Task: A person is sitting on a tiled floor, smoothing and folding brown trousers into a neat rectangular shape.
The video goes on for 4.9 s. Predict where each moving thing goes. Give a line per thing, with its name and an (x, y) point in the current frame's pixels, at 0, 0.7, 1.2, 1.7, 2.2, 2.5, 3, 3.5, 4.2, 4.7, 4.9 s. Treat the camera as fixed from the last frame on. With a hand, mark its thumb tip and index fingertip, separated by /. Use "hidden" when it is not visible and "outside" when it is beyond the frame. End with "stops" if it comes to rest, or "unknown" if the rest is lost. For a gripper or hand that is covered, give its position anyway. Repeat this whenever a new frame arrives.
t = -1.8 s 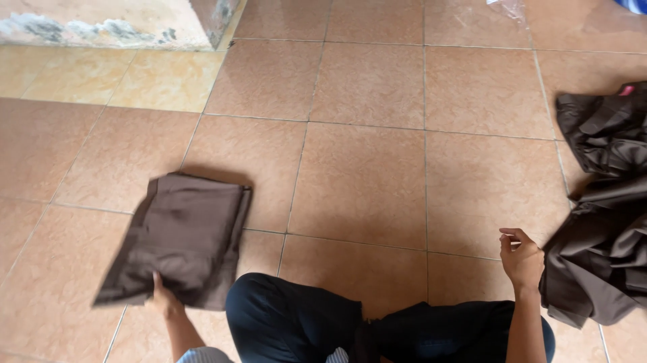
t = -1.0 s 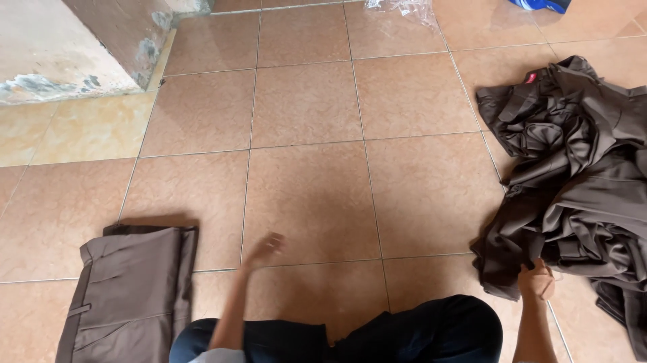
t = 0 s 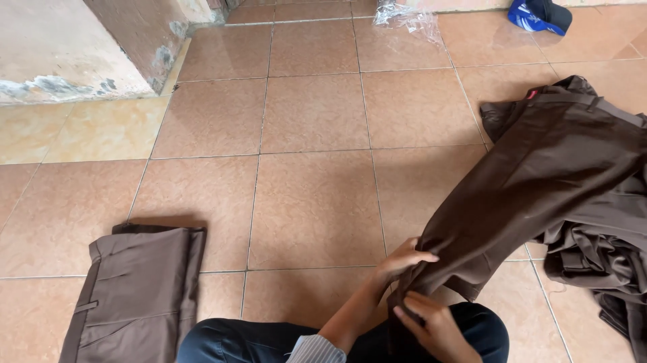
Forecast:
brown trousers: (516, 192) (496, 192) (409, 244) (370, 263) (369, 253) (370, 250) (363, 258) (341, 277) (354, 269) (351, 280) (350, 275)
left hand: (433, 259)/(439, 251) (379, 299)/(384, 279) (380, 272)/(380, 269) (289, 281)/(286, 279) (364, 230)/(341, 207) (342, 239)/(347, 238) (316, 230)/(315, 230) (345, 260)/(334, 220) (331, 214)/(318, 188) (361, 186)/(329, 167) (340, 182)/(310, 164)
right hand: (398, 315)/(399, 312) (493, 209)/(495, 201) (367, 320)/(364, 309) (498, 244)/(512, 260) (515, 258)/(513, 274) (567, 288)/(592, 307) (410, 222)/(413, 189) (353, 238)/(337, 227) (398, 206)/(403, 183) (347, 202)/(360, 179) (337, 216)/(354, 191)

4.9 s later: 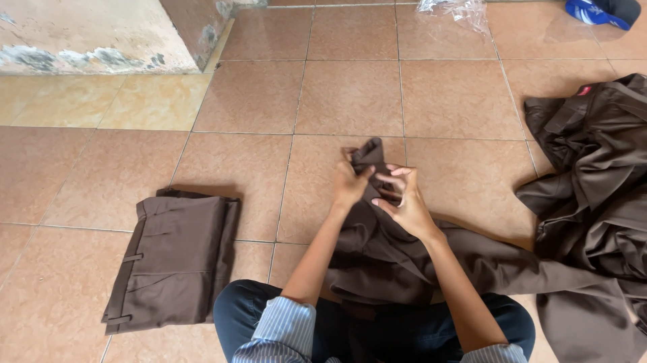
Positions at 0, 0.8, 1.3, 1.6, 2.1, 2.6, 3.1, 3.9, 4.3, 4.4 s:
brown trousers: (389, 252) (354, 203) (367, 202) (417, 159) (414, 224) (411, 251) (409, 247) (404, 244) stops
left hand: (379, 167)/(350, 148) (269, 64)/(239, 54) (242, 94)/(219, 90) (258, 147)/(245, 150) (294, 250)/(283, 246) (320, 220)/(308, 212) (343, 190)/(334, 177) (360, 177)/(352, 175) (349, 186)/(352, 190) (345, 196)/(355, 184)
right hand: (374, 200)/(393, 176) (387, 257)/(380, 248) (440, 234)/(444, 232) (526, 174)/(532, 161) (502, 262)/(502, 265) (467, 273)/(471, 270) (410, 208)/(413, 204) (363, 189)/(366, 175) (393, 182)/(388, 159) (387, 197)/(365, 159)

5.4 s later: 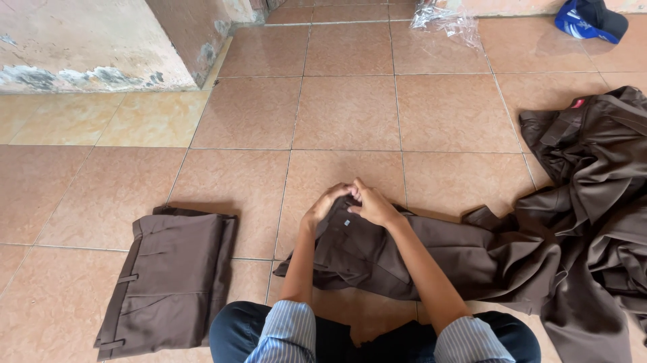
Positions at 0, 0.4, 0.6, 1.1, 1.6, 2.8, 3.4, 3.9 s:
brown trousers: (409, 257) (406, 251) (402, 239) (402, 239) (408, 250) (360, 224) (368, 232) (366, 254)
left hand: (349, 185)/(355, 186) (342, 202)/(347, 186) (332, 190)/(340, 175) (320, 209)/(326, 195) (340, 221)/(328, 193) (302, 179)/(309, 173) (287, 204)/(285, 199) (293, 203)/(292, 197)
right hand: (350, 211)/(353, 192) (366, 222)/(368, 211) (391, 228)/(392, 214) (405, 217)/(406, 210) (383, 225)/(386, 223) (410, 276)/(411, 264) (468, 243)/(470, 229) (461, 224)/(468, 227)

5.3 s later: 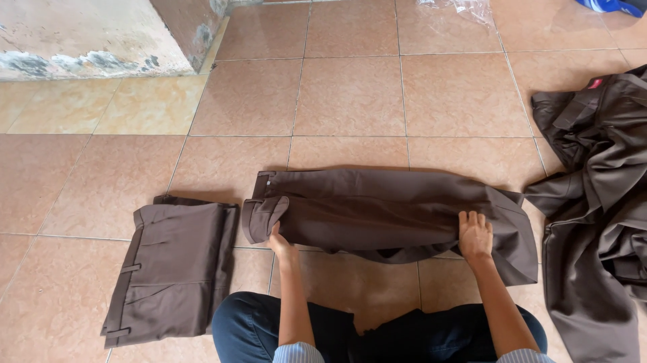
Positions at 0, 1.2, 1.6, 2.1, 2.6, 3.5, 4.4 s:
brown trousers: (389, 212) (389, 222) (387, 220) (394, 222) (392, 218) (389, 186) (381, 192)
left hand: (277, 215)/(274, 222) (316, 219)/(293, 215) (390, 269)/(395, 239) (359, 257)/(363, 252) (391, 284)/(392, 262) (352, 201)/(351, 204) (356, 188)/(355, 191)
right hand: (466, 229)/(463, 219) (418, 262)/(395, 229) (408, 229)/(399, 223) (428, 258)/(412, 240) (409, 245)/(404, 240) (413, 219)/(414, 222) (455, 218)/(456, 217)

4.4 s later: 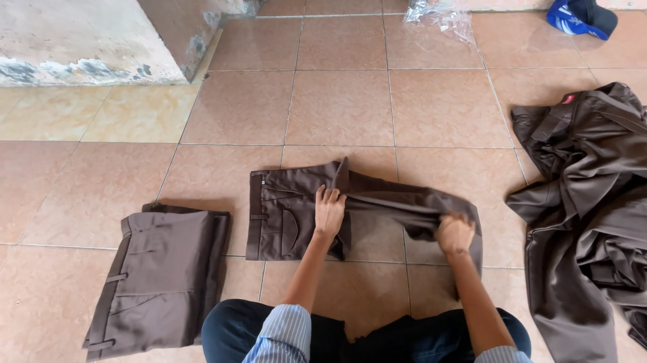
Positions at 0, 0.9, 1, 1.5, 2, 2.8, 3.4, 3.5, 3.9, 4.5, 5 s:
brown trousers: (369, 200) (371, 213) (372, 211) (360, 199) (358, 217) (358, 225) (363, 228) (363, 227) (356, 226) (337, 225) (341, 225)
left hand: (344, 196)/(343, 199) (321, 226)/(321, 230) (320, 227)/(320, 231) (319, 204)/(320, 203) (307, 239)/(308, 238) (349, 258)/(350, 257) (338, 259)/(338, 258) (338, 261)/(338, 256) (367, 268)/(353, 251) (373, 185)/(370, 202) (408, 176)/(412, 176)
right hand: (440, 225)/(440, 224) (451, 241)/(448, 239) (453, 233)/(449, 233) (478, 179)/(475, 179) (457, 249)/(455, 253) (460, 218)/(455, 208) (463, 247)/(487, 262) (469, 252)/(484, 271) (441, 219)/(449, 213) (426, 200)/(431, 190) (405, 174)/(397, 173)

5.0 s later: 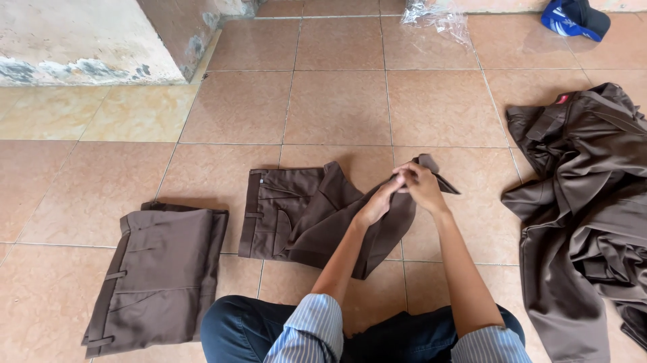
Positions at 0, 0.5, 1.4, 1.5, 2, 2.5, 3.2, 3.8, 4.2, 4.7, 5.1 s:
brown trousers: (339, 220) (336, 217) (370, 208) (368, 218) (367, 225) (368, 221) (366, 222) (367, 225) (366, 230) (371, 233) (376, 228)
left hand: (404, 172)/(408, 172) (401, 234)/(387, 200) (322, 239)/(328, 233) (332, 253)/(339, 246) (351, 270)/(354, 270) (369, 259)/(366, 260) (367, 269)/(365, 265) (296, 245)/(300, 239) (263, 234)/(262, 239) (284, 237)/(282, 250) (244, 258)/(260, 258)
right hand: (402, 170)/(394, 169) (446, 167)/(448, 154) (508, 218)/(511, 206) (495, 237)/(500, 231) (512, 254)/(509, 244) (390, 257)/(383, 248) (384, 266)/(377, 252) (373, 273)/(367, 268) (415, 265)/(414, 269) (354, 293)/(345, 264) (383, 265)/(381, 266)

